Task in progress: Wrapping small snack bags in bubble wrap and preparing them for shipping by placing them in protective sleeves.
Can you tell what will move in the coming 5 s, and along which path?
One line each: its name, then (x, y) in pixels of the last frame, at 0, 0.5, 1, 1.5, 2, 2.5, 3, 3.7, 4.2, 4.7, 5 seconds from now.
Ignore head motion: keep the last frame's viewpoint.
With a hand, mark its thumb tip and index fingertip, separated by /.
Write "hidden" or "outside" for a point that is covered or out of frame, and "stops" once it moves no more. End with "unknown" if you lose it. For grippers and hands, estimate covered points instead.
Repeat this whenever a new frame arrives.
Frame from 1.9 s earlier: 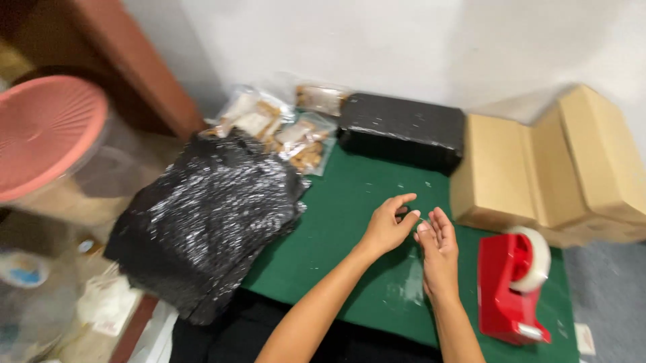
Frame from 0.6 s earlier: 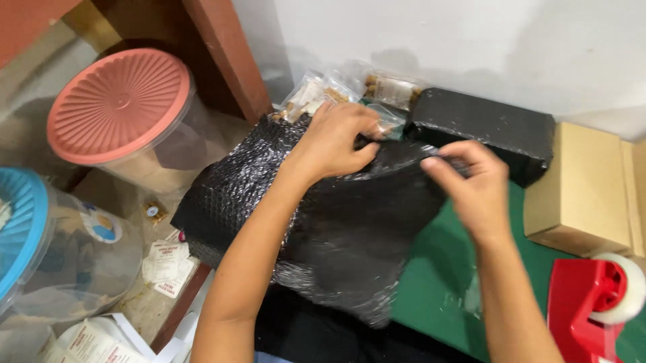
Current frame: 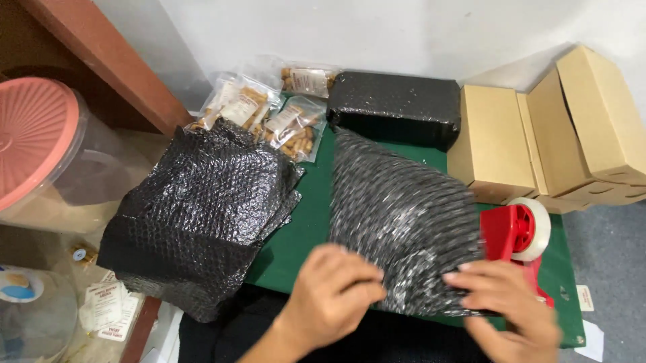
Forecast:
black bubble wrap sheet: (404, 227) (379, 218) (384, 218) stops
clear snack bag: (243, 105) (243, 105) (243, 105) (243, 105) (245, 95) (249, 87) (370, 132) (411, 235) (416, 243) (419, 227) (415, 222)
left hand: (376, 286)/(380, 292) (363, 280)/(369, 261) (370, 242)/(377, 225) (272, 120)/(268, 111) (225, 104)/(220, 107) (240, 85)/(239, 74) (328, 155)/(323, 135) (405, 221)/(403, 200) (401, 239)/(413, 205) (404, 200)/(409, 189) (401, 202)/(404, 187)
right hand: (464, 303)/(463, 303) (403, 295)/(405, 275) (391, 259)/(398, 236) (327, 213)/(325, 197) (261, 115)/(262, 109) (270, 99)/(269, 97) (410, 125)/(400, 107) (491, 209)/(439, 193) (431, 227)/(432, 215) (424, 215)/(428, 193) (421, 209)/(423, 206)

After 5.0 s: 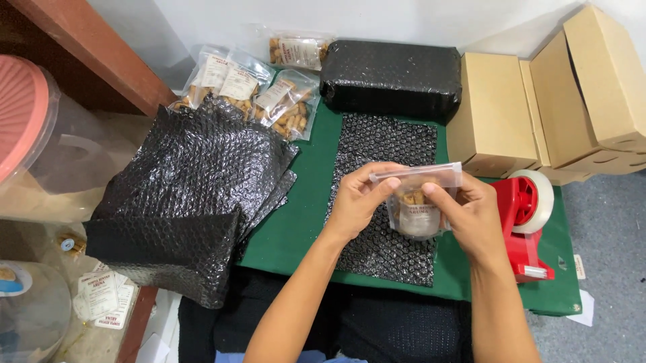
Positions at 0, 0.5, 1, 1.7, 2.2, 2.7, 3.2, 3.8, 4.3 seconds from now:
clear snack bag: (417, 200) (395, 187) (386, 186) (384, 187) (379, 189) (373, 190) (373, 190) (373, 190) (387, 189)
black bubble wrap sheet: (167, 249) (167, 249) (167, 249) (167, 249) (167, 249) (150, 271) (113, 172) (166, 195) (174, 191)
left hand: (402, 180)/(404, 164) (364, 184)/(364, 179) (352, 186)/(351, 175) (349, 193)/(344, 175) (334, 193)/(335, 176) (180, 274)/(190, 257) (183, 186)/(180, 169) (255, 180)/(244, 162) (352, 187)/(346, 188)
right hand: (422, 187)/(424, 183) (372, 198)/(366, 192) (363, 214)/(367, 189) (362, 209)/(363, 192) (352, 198)/(348, 190) (193, 270)/(191, 238) (222, 145)/(221, 144) (331, 135)/(330, 127) (423, 193)/(430, 186)

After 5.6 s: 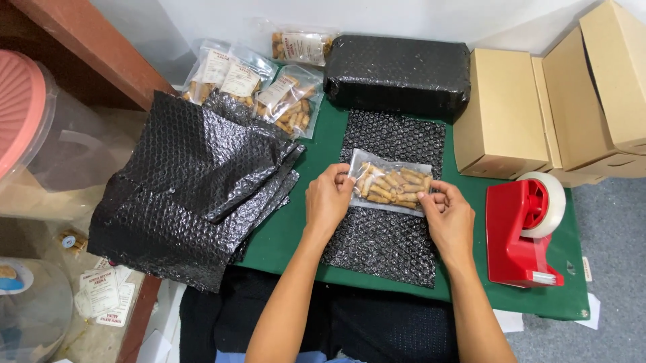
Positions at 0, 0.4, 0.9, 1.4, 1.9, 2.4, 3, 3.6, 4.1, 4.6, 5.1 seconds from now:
black bubble wrap sheet: (386, 198) (386, 198) (386, 198) (386, 194) (390, 195) (386, 187) (390, 183) (391, 183) (392, 184) (392, 182) (390, 198)
left hand: (350, 181)/(350, 171) (351, 179)/(349, 167) (384, 187)/(392, 170) (384, 187)/(389, 172) (380, 177)/(381, 188) (359, 188)/(351, 195) (359, 177)/(367, 158) (395, 201)/(394, 175) (404, 208)/(396, 180) (405, 208)/(394, 184) (412, 235)/(396, 190)
right hand: (421, 195)/(431, 185) (417, 189)/(427, 180) (384, 274)/(390, 252) (388, 277)/(385, 269) (427, 219)/(427, 210) (402, 171)/(403, 163) (387, 197)/(388, 180) (402, 146)/(402, 126) (401, 141)/(393, 121) (398, 142)/(397, 128) (406, 180)/(399, 179)

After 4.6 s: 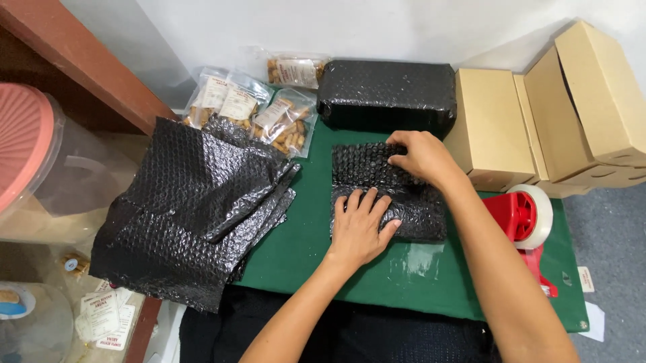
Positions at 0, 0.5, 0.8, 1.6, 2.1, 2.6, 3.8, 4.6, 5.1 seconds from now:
black bubble wrap sheet: (388, 197) (386, 213) (385, 214) (389, 217) (388, 219) (393, 219) (394, 209) (389, 221) (388, 222)
left hand: (398, 222)/(387, 199) (406, 249)/(389, 206) (388, 253)/(381, 224) (392, 246)/(394, 212) (390, 252)/(398, 217) (398, 243)/(397, 208) (375, 247)/(379, 244) (373, 291)/(375, 288) (369, 290)/(374, 286)
right hand: (390, 158)/(388, 145) (398, 195)/(391, 194) (399, 226)/(389, 220) (412, 248)/(404, 235) (414, 233)/(411, 210) (428, 222)/(429, 214) (407, 195)/(402, 183) (390, 223)/(381, 183) (392, 220)/(384, 178)

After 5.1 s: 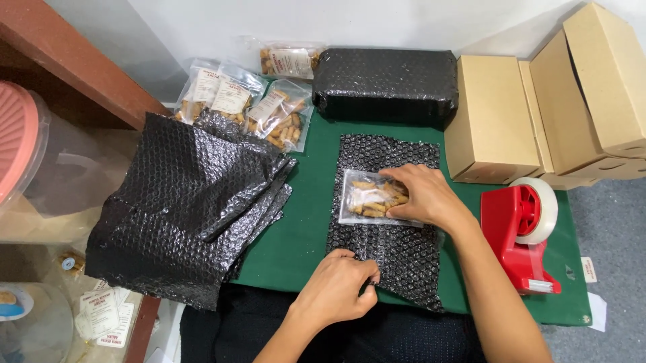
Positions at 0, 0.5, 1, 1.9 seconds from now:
black bubble wrap sheet: (386, 218) (389, 221) (393, 229) (393, 229)
left hand: (366, 288)/(371, 283) (372, 291)/(377, 288) (346, 221)/(347, 218) (354, 216)/(355, 219)
right hand: (389, 216)/(382, 172) (390, 216)/(384, 174) (404, 210)/(415, 169) (423, 205)/(431, 178)

